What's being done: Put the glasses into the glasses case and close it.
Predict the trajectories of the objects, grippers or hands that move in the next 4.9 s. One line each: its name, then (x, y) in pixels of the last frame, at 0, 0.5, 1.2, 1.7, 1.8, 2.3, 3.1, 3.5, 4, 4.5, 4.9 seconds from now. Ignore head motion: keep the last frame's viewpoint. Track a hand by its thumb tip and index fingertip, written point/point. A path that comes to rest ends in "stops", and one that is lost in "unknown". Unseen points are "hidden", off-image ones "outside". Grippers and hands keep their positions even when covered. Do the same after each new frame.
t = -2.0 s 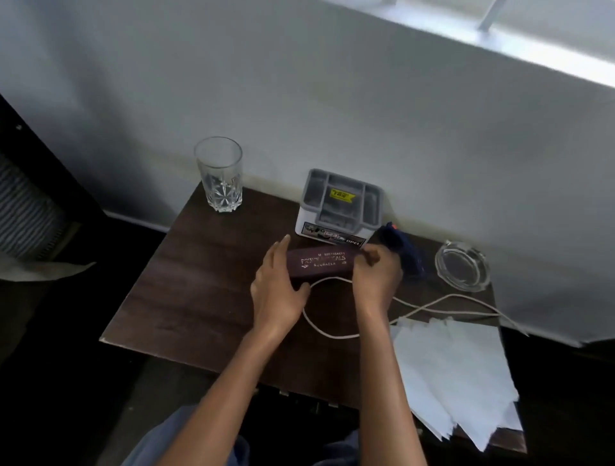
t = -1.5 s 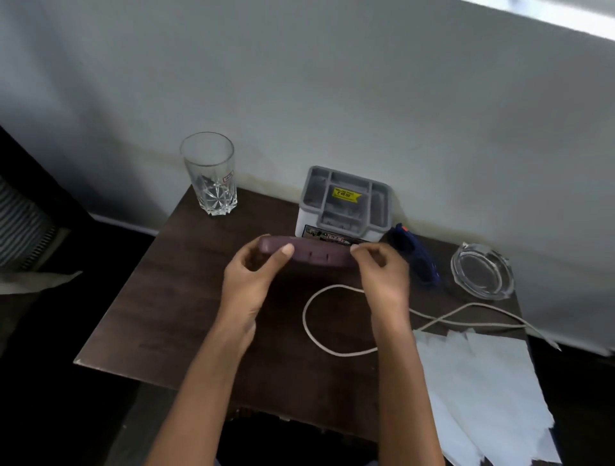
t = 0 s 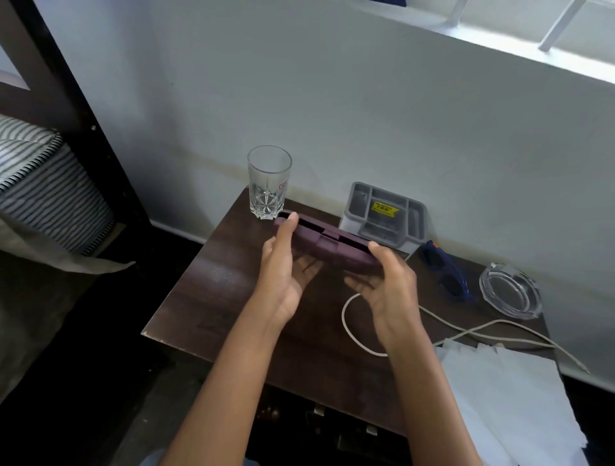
maroon glasses case: (329, 244) (349, 278) (289, 306) stops
blue sunglasses: (446, 271) (446, 271) (446, 271) (446, 271) (446, 271) (444, 267) (355, 236) (343, 225) (310, 278) (293, 313) (292, 321)
left hand: (299, 216)/(306, 223) (309, 292)/(302, 214) (255, 308)/(255, 292) (263, 277)/(252, 267) (271, 264)/(260, 244) (289, 244)/(293, 230) (313, 253)/(314, 246) (314, 254)/(315, 249) (278, 272)/(279, 257) (260, 308)/(254, 305) (259, 312)/(256, 307)
right hand: (368, 246)/(363, 243) (394, 247)/(383, 255) (337, 277)/(338, 294) (362, 282)/(355, 292) (409, 276)/(397, 278) (443, 287)/(446, 279) (345, 260)/(364, 254) (317, 254)/(336, 240) (346, 288)/(344, 278) (326, 312)/(324, 313) (324, 315)/(323, 321)

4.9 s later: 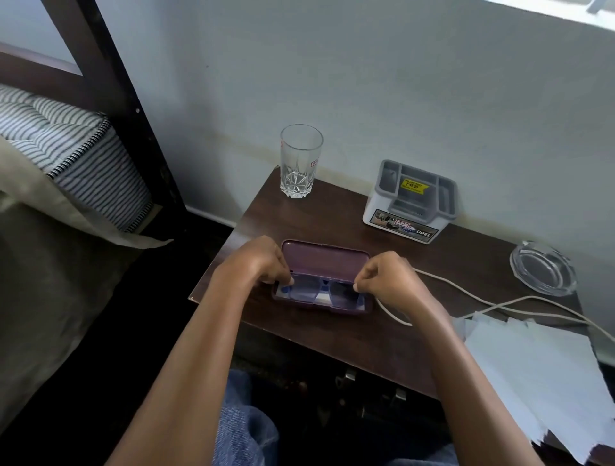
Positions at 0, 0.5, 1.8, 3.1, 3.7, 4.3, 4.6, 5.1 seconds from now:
maroon glasses case: (324, 275) (324, 275) (334, 256) (338, 229) (337, 214) (397, 243) stops
blue sunglasses: (324, 292) (324, 291) (334, 254) hidden hidden hidden hidden hidden
white data cable: (474, 304) (474, 304) (474, 304) (474, 304) (474, 304) (474, 304) (474, 304) (506, 317)
left hand: (294, 282)/(291, 278) (293, 252)/(281, 245) (286, 237)/(294, 241) (299, 219)/(292, 214) (295, 208)/(274, 195) (358, 245)/(370, 223) (355, 248)/(363, 226) (387, 282)/(367, 277)
right hand: (356, 286)/(355, 290) (367, 277)/(371, 260) (366, 270)/(371, 252) (380, 231)/(383, 228) (383, 229)/(395, 220) (441, 258)/(434, 260) (438, 256)/(433, 258) (473, 252)/(468, 253)

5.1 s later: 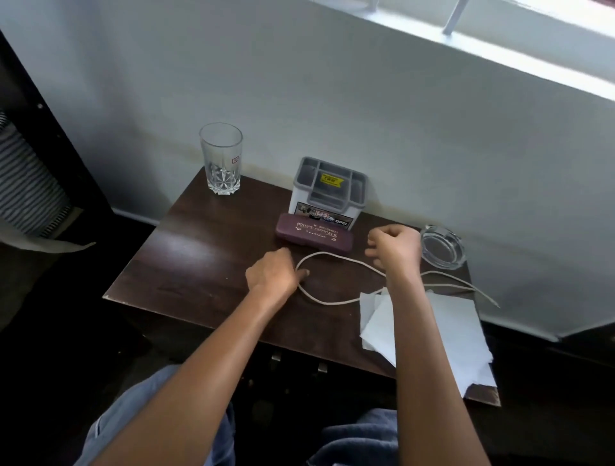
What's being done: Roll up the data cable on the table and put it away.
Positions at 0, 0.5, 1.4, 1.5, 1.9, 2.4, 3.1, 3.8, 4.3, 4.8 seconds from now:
white data cable: (380, 281) (417, 293) (478, 346) (478, 347) (611, 377) hidden hidden hidden hidden hidden
left hand: (306, 267)/(290, 264) (319, 243)/(313, 249) (340, 310)/(338, 321) (340, 316)/(339, 327) (366, 332)/(362, 347) (270, 384)/(248, 244) outside unknown
right hand: (373, 235)/(368, 235) (439, 306)/(435, 303) (457, 281)/(463, 276) (458, 289)/(474, 279) (556, 247)/(597, 213) outside outside/(500, 419) outside unknown

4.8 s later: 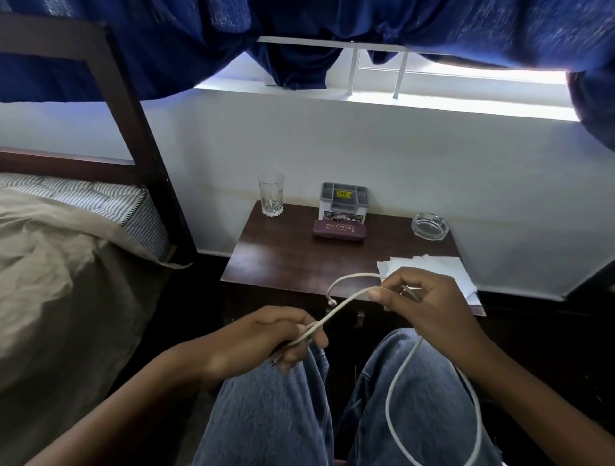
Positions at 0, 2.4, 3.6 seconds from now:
white data cable: (370, 303) (353, 309) (284, 346)
left hand: (306, 323)/(328, 343) (298, 278)/(288, 292) (167, 238)/(181, 224)
right hand: (368, 291)/(378, 300) (367, 324)/(342, 347) (387, 420)/(369, 417)

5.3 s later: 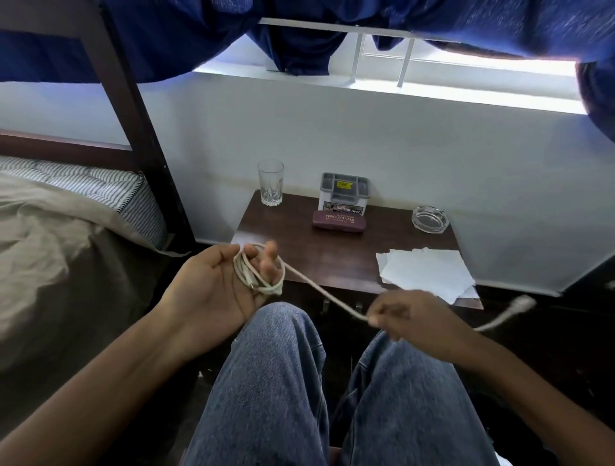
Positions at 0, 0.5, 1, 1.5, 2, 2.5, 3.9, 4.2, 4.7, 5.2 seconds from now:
white data cable: (274, 273) (286, 316) (309, 358) (321, 332) (333, 340) (314, 343) (332, 333) (316, 323) (314, 318) (315, 316)
right hand: (368, 317)/(367, 324) (336, 345)/(315, 335) (349, 308)/(337, 299) (330, 325)/(328, 335) (341, 325)/(350, 341) (354, 325)/(346, 323) (344, 319)/(324, 308) (341, 305)/(310, 323) (288, 361)/(276, 392) (296, 365)/(290, 386)

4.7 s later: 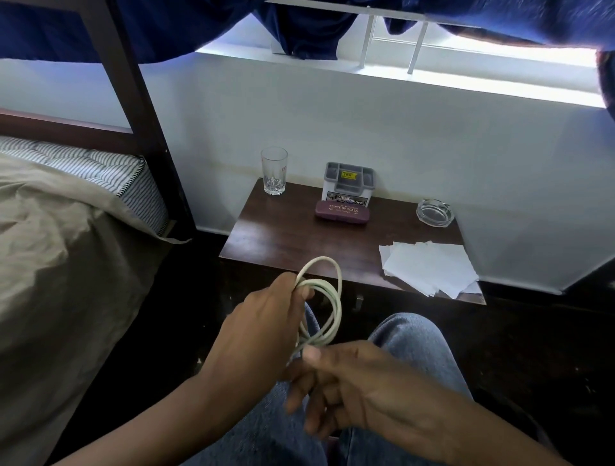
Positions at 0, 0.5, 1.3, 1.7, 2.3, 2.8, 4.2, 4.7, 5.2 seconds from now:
white data cable: (317, 307) (318, 306) (297, 282) (296, 271) (347, 319) (339, 297) (340, 290) (367, 283) (378, 276)
left hand: (306, 279)/(303, 305) (300, 279)/(309, 297) (283, 244)/(296, 249) (277, 259)/(285, 255) (335, 335)/(348, 309) (337, 318)/(350, 290) (331, 318)/(342, 305) (298, 297)/(315, 298) (291, 284)/(305, 287)
right hand: (289, 350)/(276, 382) (298, 355)/(290, 376) (340, 423)/(340, 430) (361, 313)/(365, 318) (342, 319)/(337, 312) (354, 307)/(328, 301) (345, 308)/(352, 297) (383, 286)/(389, 259) (386, 286)/(381, 260)

